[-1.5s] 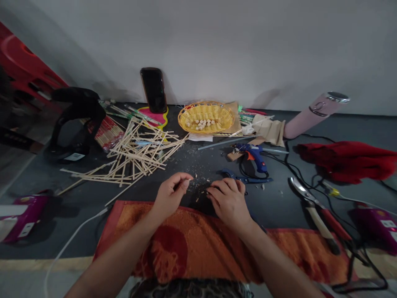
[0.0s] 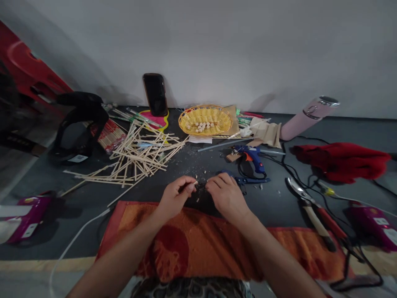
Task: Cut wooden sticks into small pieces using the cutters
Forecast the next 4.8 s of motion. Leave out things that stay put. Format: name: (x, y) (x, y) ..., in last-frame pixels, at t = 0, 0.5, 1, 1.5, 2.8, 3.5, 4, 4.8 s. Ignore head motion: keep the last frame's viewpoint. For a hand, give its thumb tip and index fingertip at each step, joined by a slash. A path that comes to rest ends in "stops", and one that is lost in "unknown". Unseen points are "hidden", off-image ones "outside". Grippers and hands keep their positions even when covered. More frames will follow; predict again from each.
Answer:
short wooden stick piece: (195, 184) (198, 188) (200, 191) stops
left hand: (193, 185)/(197, 184) (198, 189)/(199, 190) (197, 192)/(201, 194) (198, 193)/(200, 195) (201, 191)/(202, 193) (201, 192)/(201, 198) stops
right hand: (209, 189)/(208, 190) (210, 189)/(203, 185) (206, 193)/(202, 193) (205, 194)/(202, 194) (206, 192)/(204, 193) (210, 191)/(206, 189) (204, 195)/(202, 195) (205, 196)/(202, 194)

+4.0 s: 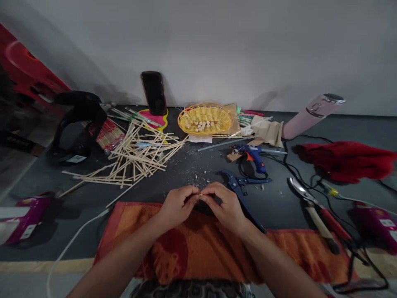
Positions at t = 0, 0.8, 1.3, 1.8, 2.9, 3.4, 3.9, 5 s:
short wooden stick piece: (199, 194) (201, 193) (201, 193) (201, 192) (201, 192) (200, 192) (200, 193) (196, 184)
left hand: (199, 195)/(201, 199) (199, 193)/(201, 198) (200, 195)/(200, 196) (198, 195)/(200, 196) (197, 194)/(199, 194) (197, 195)/(199, 195) (197, 195)/(199, 196) (194, 187)/(197, 187)
right hand: (204, 196)/(201, 196) (204, 197)/(201, 195) (206, 194)/(203, 195) (206, 194)/(202, 196) (204, 193)/(202, 196) (204, 194)/(201, 196) (204, 194)/(201, 196) (240, 207)/(246, 200)

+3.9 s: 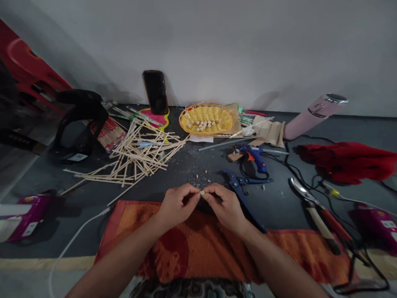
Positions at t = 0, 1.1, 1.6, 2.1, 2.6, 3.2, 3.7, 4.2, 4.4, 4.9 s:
blue ratchet cutters: (240, 193) (242, 197) (264, 191) (250, 196) (232, 203) (211, 203) (208, 199) (211, 193) (209, 193) (207, 193)
short wooden stick piece: (202, 192) (197, 184) (197, 184) (199, 186) (206, 201) (204, 206) (201, 205) (193, 183) (191, 183) (186, 184)
left hand: (198, 195)/(200, 195) (195, 186)/(198, 186) (196, 186)/(197, 186) (198, 189)/(199, 190) (205, 202)/(207, 203) (202, 206)/(204, 206) (200, 205)/(202, 205) (192, 187)/(192, 185) (192, 187)/(191, 187) (191, 184)/(189, 189)
right hand: (205, 194)/(202, 196) (241, 207)/(247, 200) (259, 209)/(265, 206) unknown

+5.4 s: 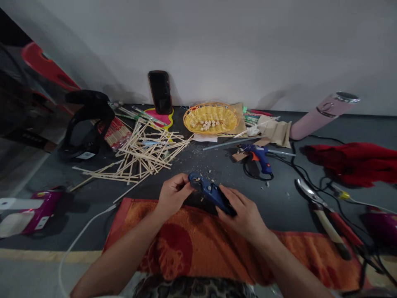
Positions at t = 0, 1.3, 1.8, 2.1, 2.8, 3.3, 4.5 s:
short wooden stick piece: (190, 182) (191, 184) (192, 185) (194, 186) (196, 187) stops
left hand: (195, 183)/(192, 189) (194, 183)/(195, 193) (197, 185)/(196, 196) (198, 187)/(195, 190) (198, 188)/(198, 196) stops

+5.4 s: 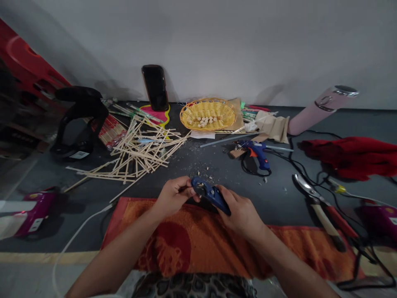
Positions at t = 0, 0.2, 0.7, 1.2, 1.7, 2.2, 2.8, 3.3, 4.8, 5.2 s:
short wooden stick piece: (195, 186) (194, 184) (197, 187) (195, 185) (198, 188) (197, 189) (198, 187) (198, 194) stops

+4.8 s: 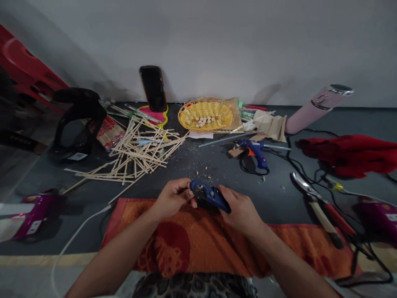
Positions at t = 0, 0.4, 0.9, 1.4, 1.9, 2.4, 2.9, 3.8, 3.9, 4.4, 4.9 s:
short wooden stick piece: (196, 189) (196, 192) (195, 186) (197, 189) (197, 190) (198, 197) (194, 189) (197, 187) stops
left hand: (196, 190)/(194, 199) (196, 195)/(195, 203) (199, 189)/(197, 194) (196, 192)/(197, 199) (197, 191)/(196, 200) (197, 198)/(195, 207) (198, 190)/(198, 197) (197, 190)/(198, 198) stops

